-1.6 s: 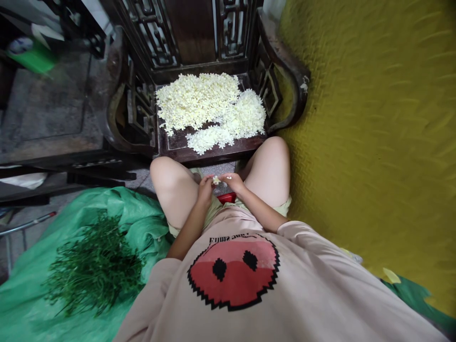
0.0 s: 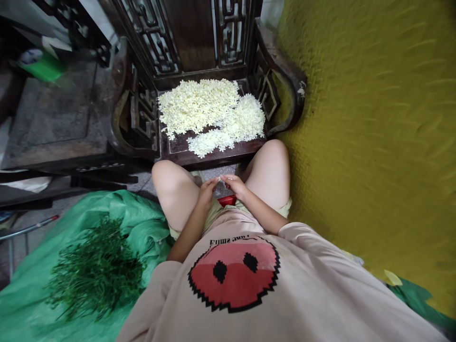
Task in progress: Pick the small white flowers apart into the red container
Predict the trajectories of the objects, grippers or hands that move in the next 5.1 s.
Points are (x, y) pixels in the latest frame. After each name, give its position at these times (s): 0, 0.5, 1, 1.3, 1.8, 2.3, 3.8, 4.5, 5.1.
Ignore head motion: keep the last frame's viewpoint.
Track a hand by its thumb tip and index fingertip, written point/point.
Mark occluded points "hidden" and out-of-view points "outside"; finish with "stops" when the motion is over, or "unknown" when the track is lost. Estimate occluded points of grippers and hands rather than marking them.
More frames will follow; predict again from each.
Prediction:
left hand: (219, 179)/(219, 181) (218, 177)/(218, 183) (210, 175)/(210, 183) (216, 176)/(216, 183) (219, 179)/(216, 183) (225, 184)/(222, 186) (217, 179)/(217, 181) (222, 180)/(220, 178) (220, 179)/(219, 178)

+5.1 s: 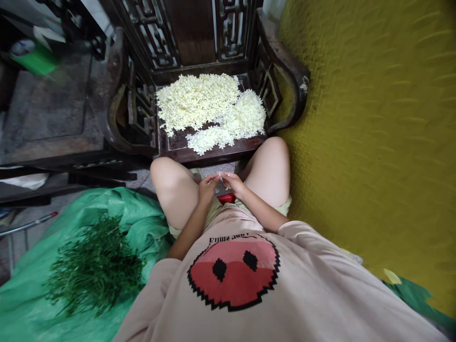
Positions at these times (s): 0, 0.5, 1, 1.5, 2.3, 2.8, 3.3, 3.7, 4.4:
left hand: (220, 177)/(219, 176) (216, 176)/(218, 178) (214, 175)/(216, 178) (214, 177)/(216, 179) (213, 176)/(215, 177) (213, 176)/(215, 180) (209, 171)/(216, 180) (211, 173)/(213, 173) (219, 177)/(221, 177)

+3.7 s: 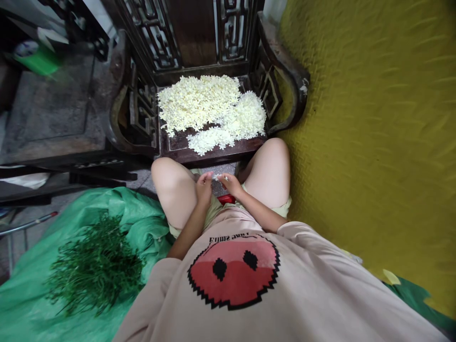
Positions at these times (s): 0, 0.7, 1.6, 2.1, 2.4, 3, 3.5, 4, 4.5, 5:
small white flower cluster: (216, 178) (218, 177) (218, 174) (219, 174) (217, 174) (215, 174) (214, 179) (215, 185) (210, 168) hidden
small bunch of white flowers: (225, 178) hidden (227, 177) (228, 177) (227, 177) (225, 178) (225, 179) (223, 185) (226, 174) (217, 183)
left hand: (212, 173)/(213, 174) (219, 177)/(221, 178) (215, 175)/(217, 175) (217, 177)/(218, 177) (217, 177)/(217, 179) (213, 176)/(215, 179) (210, 175)/(210, 181) (216, 173)/(217, 180) (206, 156)/(211, 162) (196, 125)/(200, 127)
right hand: (216, 175)/(221, 183) (220, 175)/(221, 180) (219, 175)/(220, 179) (221, 172)/(220, 178) (219, 173)/(221, 178) (218, 180)/(217, 175) (217, 179)/(215, 179) (219, 184)/(212, 183) (219, 172)/(218, 175) (213, 183)/(211, 184)

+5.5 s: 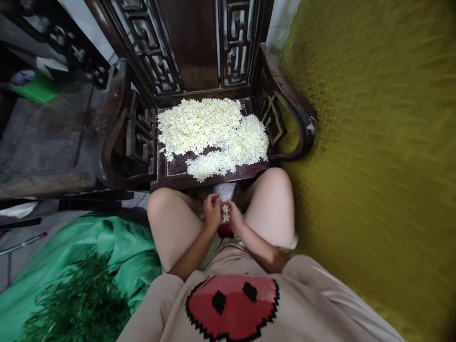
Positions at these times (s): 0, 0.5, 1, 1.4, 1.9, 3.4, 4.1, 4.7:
left hand: (218, 199)/(219, 196) (226, 217)/(225, 213) (228, 218)/(228, 215) (221, 206)/(221, 208) (222, 208)/(220, 208) (221, 206)/(223, 207) stops
right hand: (227, 199)/(222, 207) (235, 196)/(224, 208) (230, 199)/(221, 212) (228, 201)/(227, 204) (222, 208)/(219, 205) stops

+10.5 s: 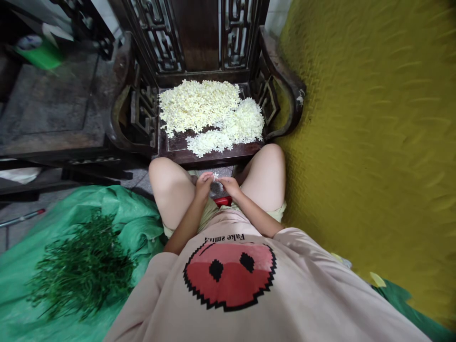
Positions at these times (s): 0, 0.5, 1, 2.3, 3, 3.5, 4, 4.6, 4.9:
small white flower: (216, 176) (216, 176) (216, 177) (201, 169) (194, 152) hidden hidden hidden hidden
left hand: (214, 176)/(212, 174) (212, 175)/(210, 173) (211, 178)/(212, 176) (205, 164)/(202, 169) (200, 154)/(200, 151) (226, 178)/(227, 179) (192, 148)/(187, 146) (228, 186)/(229, 181) (227, 182)/(229, 182)
right hand: (217, 178)/(215, 181) (222, 176)/(220, 179) (219, 176)/(218, 180) (216, 177)/(215, 182) (222, 172)/(218, 180) (230, 167)/(223, 175) (227, 176)/(222, 178) (235, 162)/(224, 167) (235, 163)/(225, 168)

